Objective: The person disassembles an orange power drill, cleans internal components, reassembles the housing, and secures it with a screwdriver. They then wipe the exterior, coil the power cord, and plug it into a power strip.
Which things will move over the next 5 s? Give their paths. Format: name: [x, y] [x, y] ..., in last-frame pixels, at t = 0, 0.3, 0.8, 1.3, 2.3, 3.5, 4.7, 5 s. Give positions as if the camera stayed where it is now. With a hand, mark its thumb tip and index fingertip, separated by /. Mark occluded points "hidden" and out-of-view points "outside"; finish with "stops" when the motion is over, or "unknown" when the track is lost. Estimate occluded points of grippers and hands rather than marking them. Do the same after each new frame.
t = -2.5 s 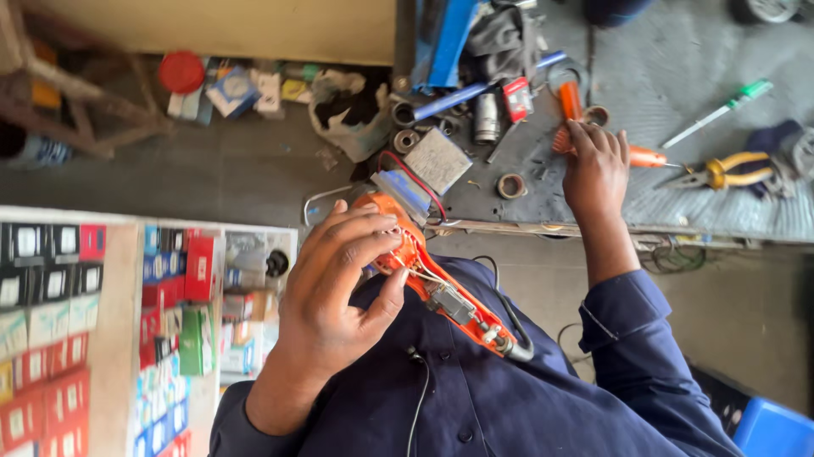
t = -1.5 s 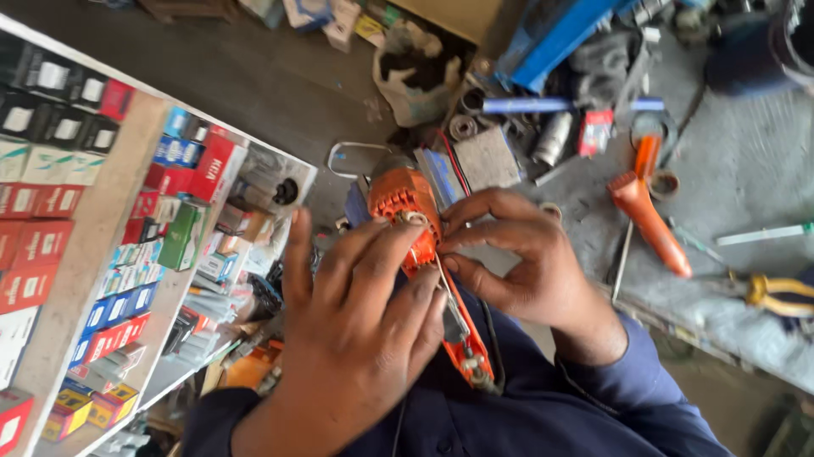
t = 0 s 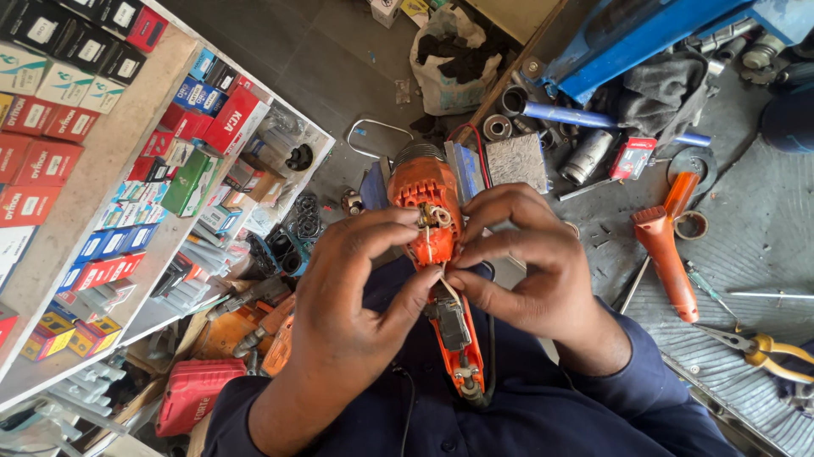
orange power drill: [435, 248] [446, 249] [451, 258] [464, 264] [421, 254] [396, 246] [379, 217] [401, 204]
orange drill handle cover: [665, 260] [665, 260] [665, 260] [665, 260] [499, 363] [386, 292] [381, 270] [401, 232]
left hand: [436, 269]/[406, 230] [442, 278]/[415, 232] [427, 293]/[416, 283] [446, 343]/[452, 291] [351, 217]/[450, 173] [368, 259]/[417, 225] [349, 250]/[437, 203] [378, 239]/[434, 187]
right hand: [454, 285]/[467, 263] [449, 280]/[482, 173] [457, 269]/[485, 157] [608, 233]/[686, 193] [480, 398]/[540, 349] [415, 361]/[450, 333] [351, 290]/[446, 267] [373, 231]/[436, 217]

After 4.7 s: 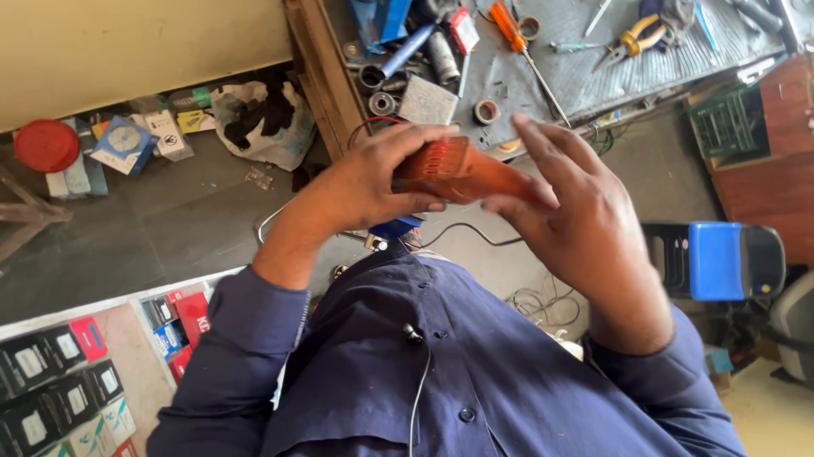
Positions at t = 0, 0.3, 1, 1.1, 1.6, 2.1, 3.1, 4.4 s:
orange power drill: [443, 171] [436, 160] [423, 158] [428, 160] [443, 159] [436, 156] [431, 190] [514, 156]
orange drill handle cover: [490, 178] [459, 156] [435, 141] [440, 144] [461, 148] [458, 142] [469, 213] [561, 164]
left hand: [445, 214]/[457, 129] [445, 194]/[438, 131] [436, 188]/[429, 124] [438, 187]/[427, 126] [436, 187]/[423, 128] [458, 170]/[440, 99] [419, 159]/[413, 148] [520, 123]/[492, 113]
right hand: [488, 209]/[524, 123] [447, 183]/[471, 129] [457, 176]/[459, 129] [463, 172]/[460, 122] [487, 188]/[483, 136] [474, 191]/[473, 131] [654, 4]/outside [423, 145]/[411, 137]

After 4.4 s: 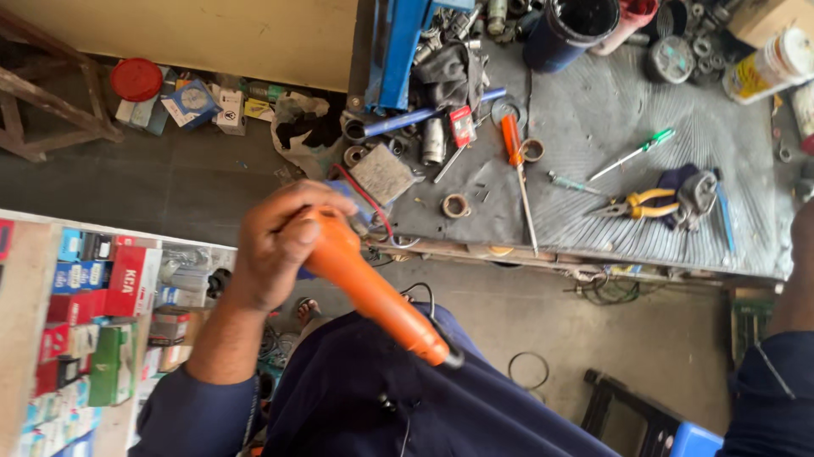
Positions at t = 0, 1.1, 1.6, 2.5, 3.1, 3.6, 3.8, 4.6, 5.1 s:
orange power drill: [341, 260] [315, 241] [312, 239] [307, 242] [303, 245] [277, 262] [331, 290] stops
orange drill handle cover: [366, 289] [346, 266] [344, 265] [337, 270] [339, 271] [319, 303] [349, 334] stops
red-tipped mallet: hidden [364, 132] [415, 140] [384, 138] [342, 120] [323, 139] [279, 200] [480, 266] [510, 285]
grey cloth rag: [697, 194] [697, 194] [697, 194] [697, 194] [697, 194] [690, 194] [687, 193] [676, 192] [581, 238]
left hand: [308, 230]/[344, 211] [8, 83]/[13, 88] [45, 60]/[11, 59] [104, 86]/[80, 87] [95, 65]/[75, 73] [119, 192]/[125, 168] [142, 349]/[174, 303] [572, 388]/[565, 328] [606, 360]/[600, 312]
right hand: [316, 211]/[316, 200] [352, 327]/[375, 274] [362, 320]/[380, 281] [356, 322]/[370, 273] [355, 323]/[371, 276] [288, 360]/[343, 281] [377, 331]/[402, 280] [747, 172]/[757, 181] [661, 289]/[689, 255]

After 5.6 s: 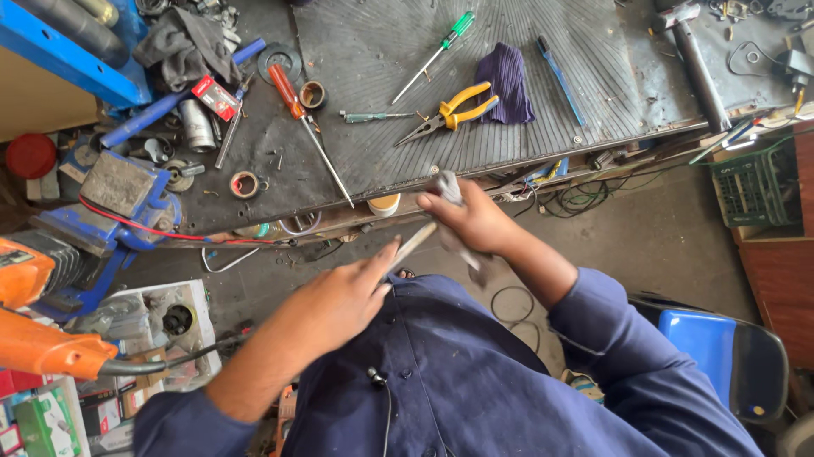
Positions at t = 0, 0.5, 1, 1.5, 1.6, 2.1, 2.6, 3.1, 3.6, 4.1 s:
red-tipped mallet: [417, 239] [411, 226] [421, 196] [373, 154] [398, 150] [377, 170] [379, 182] [535, 135] [767, 34] [751, 38]
grey cloth rag: [455, 222] [441, 203] [493, 189] [454, 167] [412, 181] [384, 229] [328, 185] [340, 234] [356, 252] [422, 215]
left hand: [391, 292]/[398, 236] [360, 277]/[396, 222] [410, 270]/[414, 238] [384, 226]/[394, 206] [397, 218]/[412, 199] [406, 216]/[405, 210] [253, 156]/[303, 121] [283, 193]/[331, 211] [334, 222]/[353, 225] [380, 224]/[434, 197]
right hand: [417, 202]/[425, 206] [411, 171]/[436, 183] [482, 137]/[477, 148] [553, 145]/[459, 137] [469, 193]/[404, 173] [405, 273]/[406, 239] [427, 246]/[438, 221] [510, 187]/[515, 185] outside/[793, 9] [459, 219]/[454, 207]

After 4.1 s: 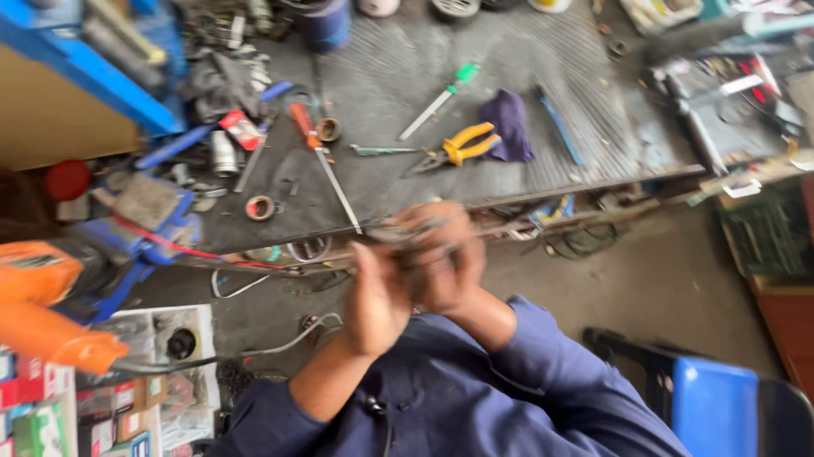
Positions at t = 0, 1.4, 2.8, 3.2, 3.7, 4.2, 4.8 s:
grey cloth rag: [410, 244] [455, 223] [407, 92] stops
left hand: [364, 248]/[419, 226] [441, 220]/[443, 225] [341, 280]/[350, 271] [321, 301]/[330, 288] outside outside [23, 347]/outside
right hand: [435, 245]/[432, 234] [493, 176]/[465, 135] [348, 169]/[344, 140] [278, 197]/[276, 185] [275, 178]/[267, 175] [147, 236]/[161, 234] [95, 340]/[99, 328]

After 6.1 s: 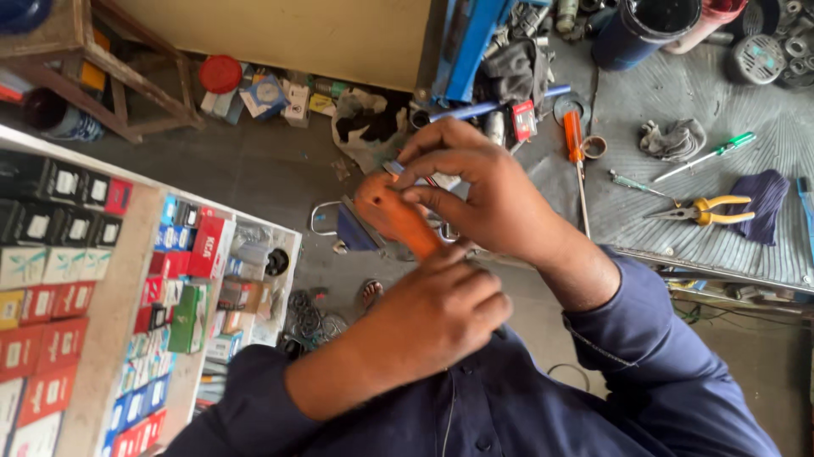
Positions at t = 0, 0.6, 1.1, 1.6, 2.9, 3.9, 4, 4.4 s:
orange power drill: [392, 209] [390, 211] [393, 215] [383, 220] [372, 184] stops
orange drill handle cover: [401, 222] [405, 233] [403, 226] [397, 229] [497, 447] hidden hidden hidden
orange-handled screwdriver: [579, 165] [579, 165] [579, 165] [579, 165] [464, 25] [622, 147] [614, 189] [612, 265]
left hand: [491, 322]/[492, 311] [485, 324]/[491, 307] [481, 324]/[478, 312] [498, 322]/[492, 306] [653, 260]/[733, 85] unknown
right hand: [416, 201]/[407, 181] [373, 210]/[369, 189] [527, 221]/[535, 210] [585, 248]/[593, 249] [445, 175]/[440, 158] [422, 216]/[417, 202] [420, 226]/[418, 212] [419, 260]/[418, 247]

